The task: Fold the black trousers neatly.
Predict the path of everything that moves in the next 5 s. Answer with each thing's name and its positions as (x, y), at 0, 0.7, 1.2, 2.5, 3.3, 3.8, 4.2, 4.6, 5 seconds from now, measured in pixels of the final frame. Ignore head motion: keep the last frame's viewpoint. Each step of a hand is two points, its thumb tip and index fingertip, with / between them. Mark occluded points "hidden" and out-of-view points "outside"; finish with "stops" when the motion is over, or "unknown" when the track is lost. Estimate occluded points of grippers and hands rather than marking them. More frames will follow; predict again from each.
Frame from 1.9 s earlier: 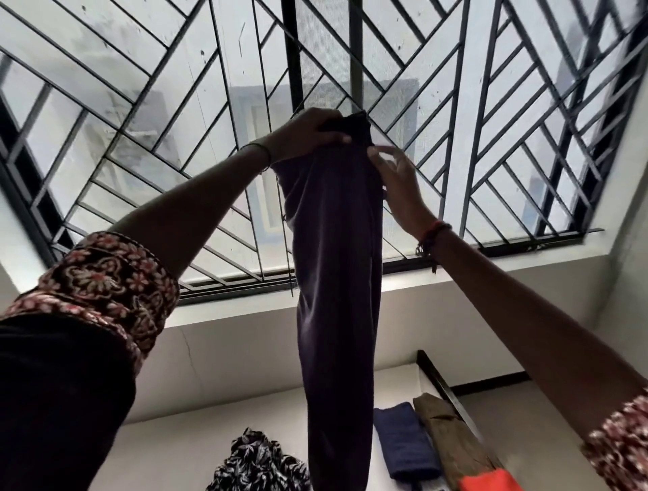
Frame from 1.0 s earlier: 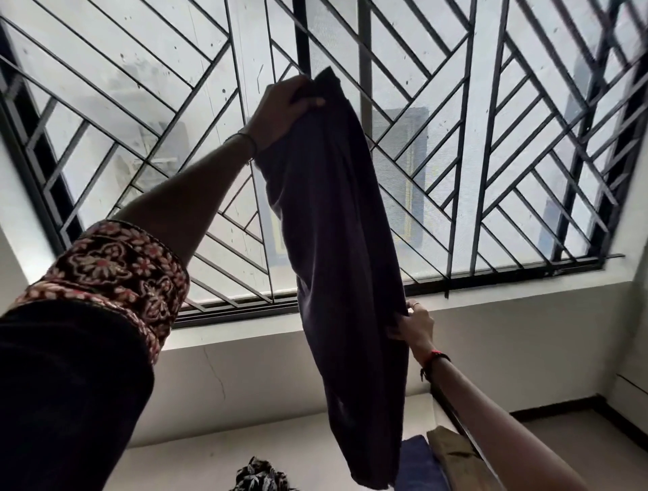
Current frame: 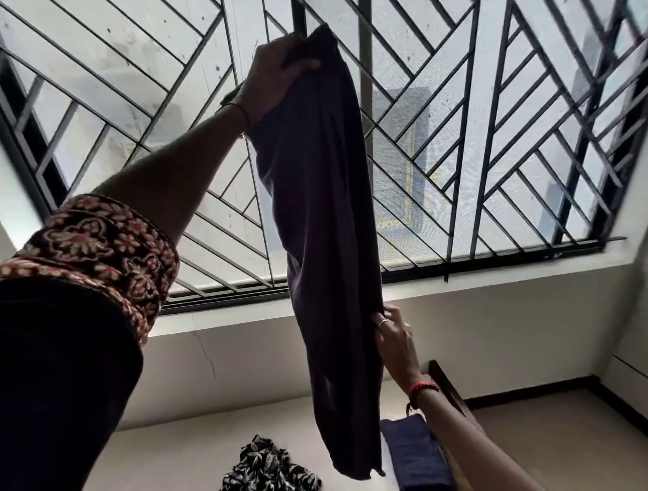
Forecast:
black trousers: (329, 253) (330, 264) (316, 294) (341, 432) (339, 331) (330, 303) (319, 307) (312, 429) (350, 474)
left hand: (318, 61)/(307, 55) (314, 76)/(303, 76) (253, 116)/(237, 118) (364, 350)/(361, 352) (356, 284)/(351, 275) (341, 240)/(337, 232) (309, 242)/(301, 237) (291, 295)/(279, 275) (305, 367)/(295, 368)
right hand: (378, 333)/(369, 318) (352, 353)/(358, 352) (380, 383)/(388, 372) (361, 328)/(358, 336) (382, 364)/(384, 353) (385, 388)/(385, 385) (426, 393)/(418, 391) (405, 416)/(413, 419) (416, 447)/(429, 441)

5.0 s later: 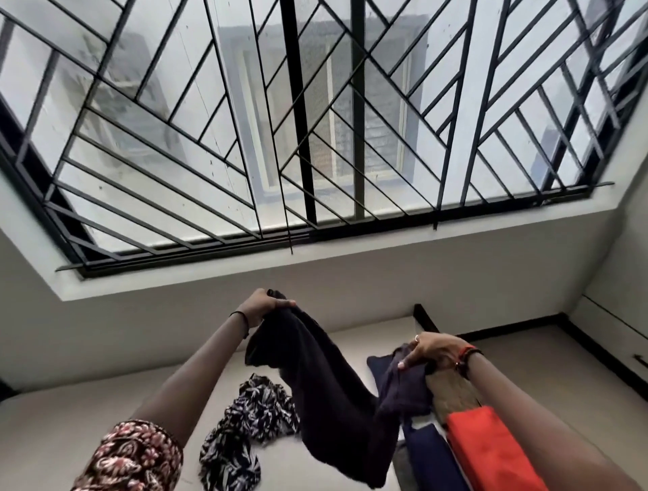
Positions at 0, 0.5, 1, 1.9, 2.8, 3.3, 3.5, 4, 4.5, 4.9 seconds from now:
black trousers: (339, 400) (359, 381) (361, 387) (355, 409) (346, 435) (336, 461) (335, 440) (342, 327) (346, 444) (350, 483)
left hand: (295, 310)/(286, 311) (302, 340)/(308, 344) (328, 340)/(345, 352) (311, 353)/(328, 360) (323, 385)/(328, 358) (313, 422)/(315, 411) (311, 388)/(311, 382) (320, 325)/(322, 313) outside outside
right hand: (400, 376)/(411, 371) (402, 336)/(402, 329) (356, 324)/(368, 306) (342, 367)/(335, 352) (344, 395)/(332, 367) (357, 421)/(353, 402) (351, 388)/(342, 377) (359, 323)/(349, 313) outside outside

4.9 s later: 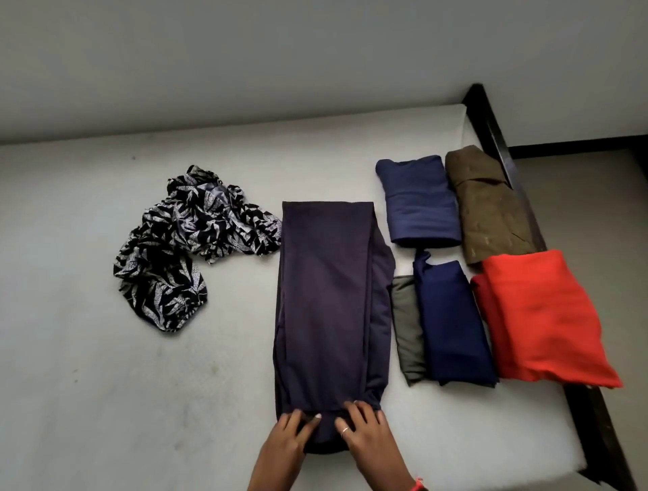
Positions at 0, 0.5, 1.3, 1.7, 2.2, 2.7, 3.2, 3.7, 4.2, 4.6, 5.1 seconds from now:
black trousers: (329, 319) (331, 324) (328, 298) (330, 293) (330, 306) (329, 366) (332, 338) (332, 335) (332, 332) (331, 332) (339, 345)
left hand: (299, 474)/(322, 423) (298, 431)/(314, 401) (301, 332)/(282, 300) (283, 361)/(310, 332) (284, 372)/(310, 333) (279, 416)/(308, 387) (286, 302)/(288, 293) (321, 320)/(310, 296) (289, 335)/(280, 332) (319, 334)/(319, 339) (323, 325)/(328, 325)
right hand: (350, 432)/(340, 422) (359, 433)/(344, 401) (349, 327)/(360, 294) (367, 364)/(353, 326) (394, 368)/(357, 331) (384, 411)/(353, 375) (376, 308)/(369, 296) (333, 311)/(338, 284) (320, 303)/(328, 287) (319, 308)/(327, 297) (353, 318)/(346, 326)

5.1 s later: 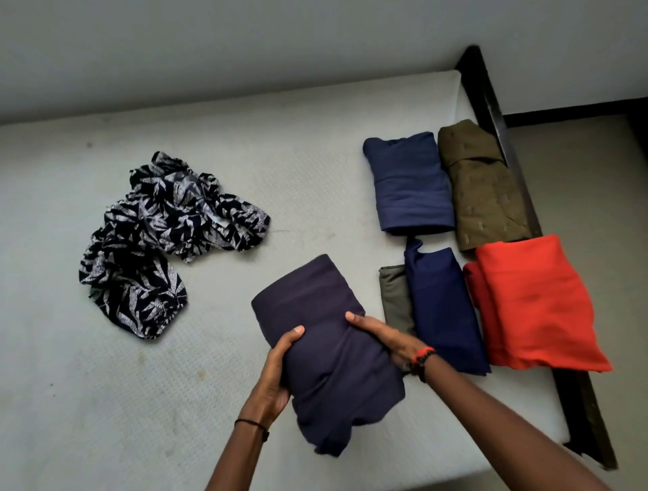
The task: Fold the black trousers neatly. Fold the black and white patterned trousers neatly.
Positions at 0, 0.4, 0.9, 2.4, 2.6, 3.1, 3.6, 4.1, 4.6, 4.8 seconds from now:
black trousers: (328, 349) (385, 257) (419, 180) (426, 173) stops
black and white patterned trousers: (162, 229) (162, 229) (162, 229) (162, 229) (162, 229) (162, 229) (161, 238) (135, 252) (92, 355) outside
left hand: (310, 332)/(316, 328) (371, 236)/(367, 226) (414, 201)/(388, 185) (228, 325)/(241, 327) (162, 347)/(175, 346) (113, 312)/(100, 293) (118, 257)/(119, 253) (99, 301)/(115, 300) (50, 217)/(57, 218) unknown
right hand: (341, 320)/(335, 328) (406, 240)/(395, 238) (433, 178)/(442, 178) (293, 318)/(287, 325) (235, 336)/(227, 342) (162, 288)/(161, 264) (142, 239)/(134, 213) (162, 263)/(151, 252) (27, 449)/(17, 405) unknown

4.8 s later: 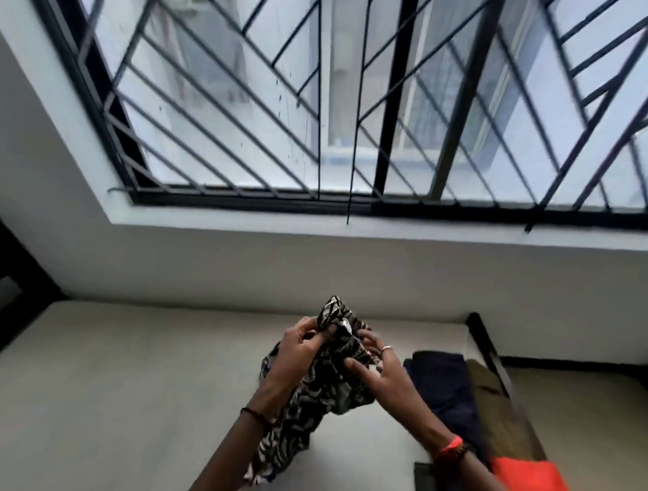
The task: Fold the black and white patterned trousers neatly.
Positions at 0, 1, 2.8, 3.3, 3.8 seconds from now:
black and white patterned trousers: (319, 383) (524, 267) (449, 234) (478, 241) (469, 229)
left hand: (334, 330)/(338, 326) (584, 48)/(600, 44) unknown
right hand: (340, 362)/(351, 338) (591, 85)/(632, 77) outside outside outside

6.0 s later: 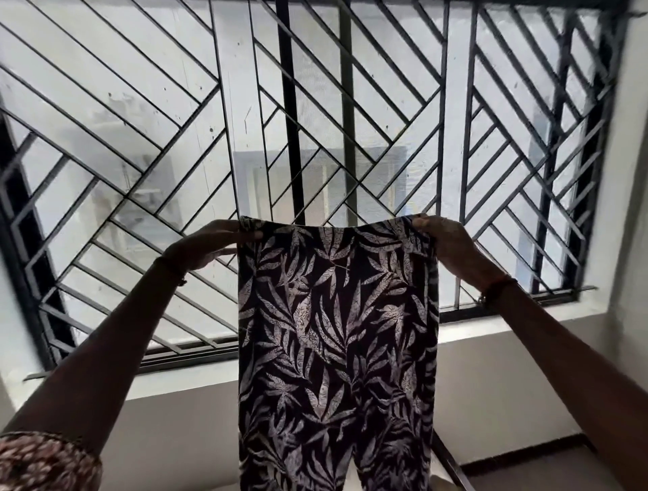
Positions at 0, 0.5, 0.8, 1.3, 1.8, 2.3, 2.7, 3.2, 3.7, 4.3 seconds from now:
black and white patterned trousers: hidden (339, 345) (342, 370) (338, 376) (338, 375) (340, 374) (349, 367) (341, 358) (333, 344) (322, 355)

